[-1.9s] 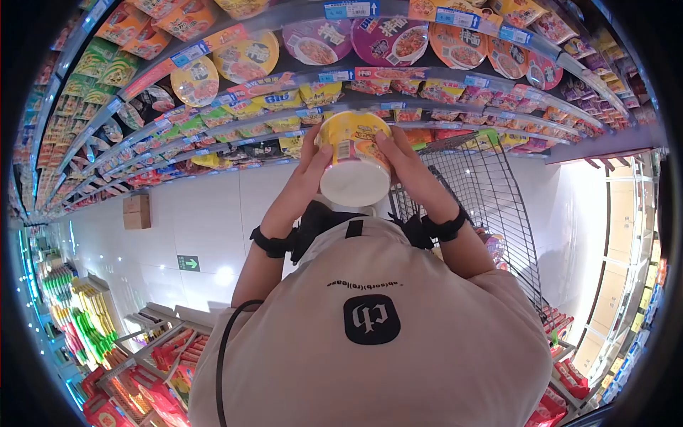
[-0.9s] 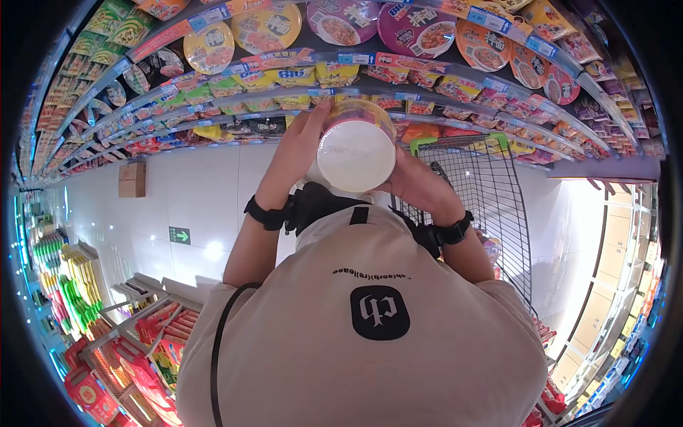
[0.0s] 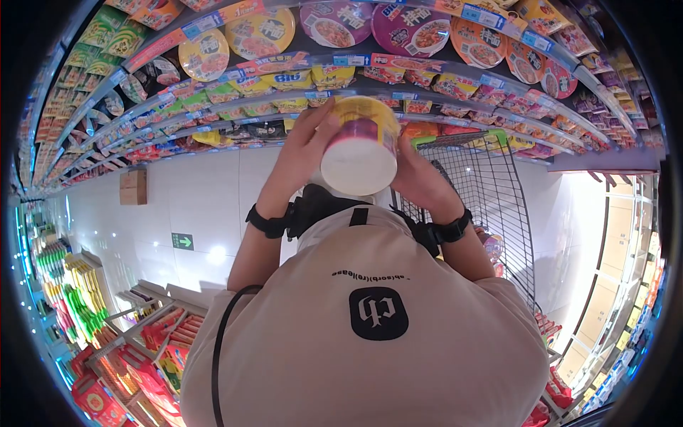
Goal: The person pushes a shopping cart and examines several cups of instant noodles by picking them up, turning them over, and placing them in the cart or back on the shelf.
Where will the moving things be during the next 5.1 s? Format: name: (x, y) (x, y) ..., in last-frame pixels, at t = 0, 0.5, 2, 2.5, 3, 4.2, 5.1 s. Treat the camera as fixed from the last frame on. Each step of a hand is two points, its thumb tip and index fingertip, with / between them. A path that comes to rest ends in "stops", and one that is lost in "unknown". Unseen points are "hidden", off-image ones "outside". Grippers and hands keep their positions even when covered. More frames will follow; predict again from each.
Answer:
bright yellow instant noodle cup: (360, 145) (367, 135) outside stops
wire shopping cart with green corners: (478, 211) (478, 211) (478, 211) (471, 236) (473, 240) (487, 254) (502, 255)
left hand: (338, 124)/(333, 104) (376, 188)/(321, 99) (260, 154)/(262, 157) (282, 176)/(281, 177) (400, 144)/(402, 135) (446, 141)/(437, 126) (473, 154)/(464, 136)
right hand: (401, 139)/(371, 132) (367, 183)/(419, 121) unknown

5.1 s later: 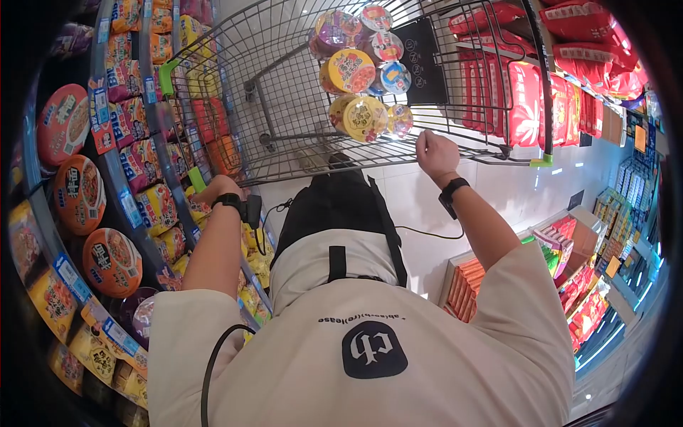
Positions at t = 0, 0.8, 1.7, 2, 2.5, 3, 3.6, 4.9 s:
wire shopping cart with green corners: (344, 85) (335, 68) stops
pale yellow chicken soup noodle cup: (363, 118) (363, 118) (348, 111) (337, 107) (296, 92) (221, 212) (214, 276) (205, 298)
left hand: (217, 179)/(204, 193) (330, 88)/(326, 90) (333, 94)/(326, 89) (306, 114)/(278, 65) (356, 224)/(178, 127) (205, 338)/(146, 287) (211, 350)/(182, 320) (218, 376)/(186, 359)
right hand: (421, 135)/(426, 143) (381, 73)/(385, 74) (370, 83)/(381, 91) (404, 75)/(389, 62) (343, 213)/(324, 46) (217, 316)/(183, 211) (213, 378)/(182, 330) (220, 388)/(190, 341)

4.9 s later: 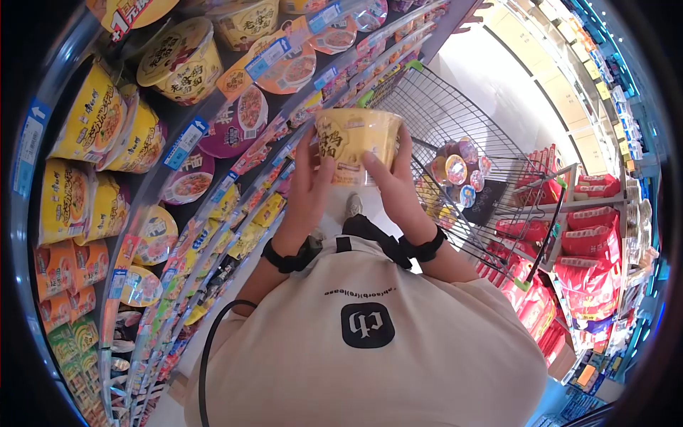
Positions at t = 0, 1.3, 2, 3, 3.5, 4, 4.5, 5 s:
pale yellow chicken soup noodle cup: (357, 146) (355, 161) (354, 160) (372, 164) (364, 154) (369, 163) (368, 163) (355, 170)
left hand: (335, 162)/(313, 128) (301, 157)/(346, 148) (309, 146)/(350, 146) (353, 174)/(321, 134) (349, 172)/(320, 141) (337, 158)/(331, 151) (340, 165)/(328, 149) (354, 197)/(304, 124)
right hand: (369, 154)/(392, 124) (367, 221)/(407, 127) (375, 196)/(390, 129) (399, 162)/(394, 132) (395, 151)/(385, 131) (400, 148)/(382, 137) (401, 151)/(391, 133) (374, 202)/(396, 129)

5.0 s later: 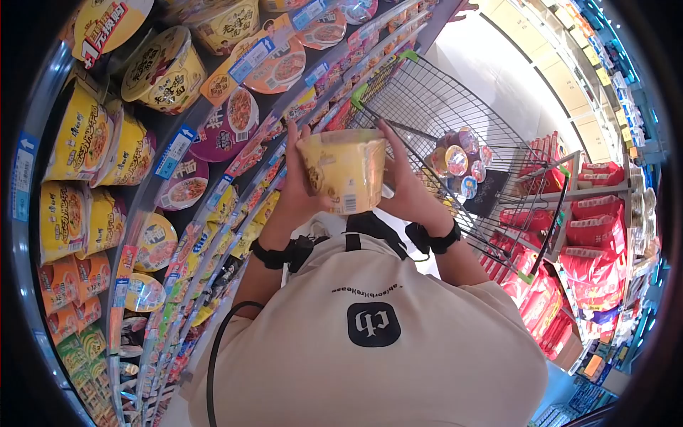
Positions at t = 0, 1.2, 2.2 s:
pale yellow chicken soup noodle cup: (344, 171) (340, 108) (315, 104)
left hand: (343, 199)/(290, 125) (300, 103)/(298, 97) (279, 140)/(285, 124)
right hand: (366, 202)/(385, 125) (361, 84)/(334, 104) (349, 136)/(323, 74)

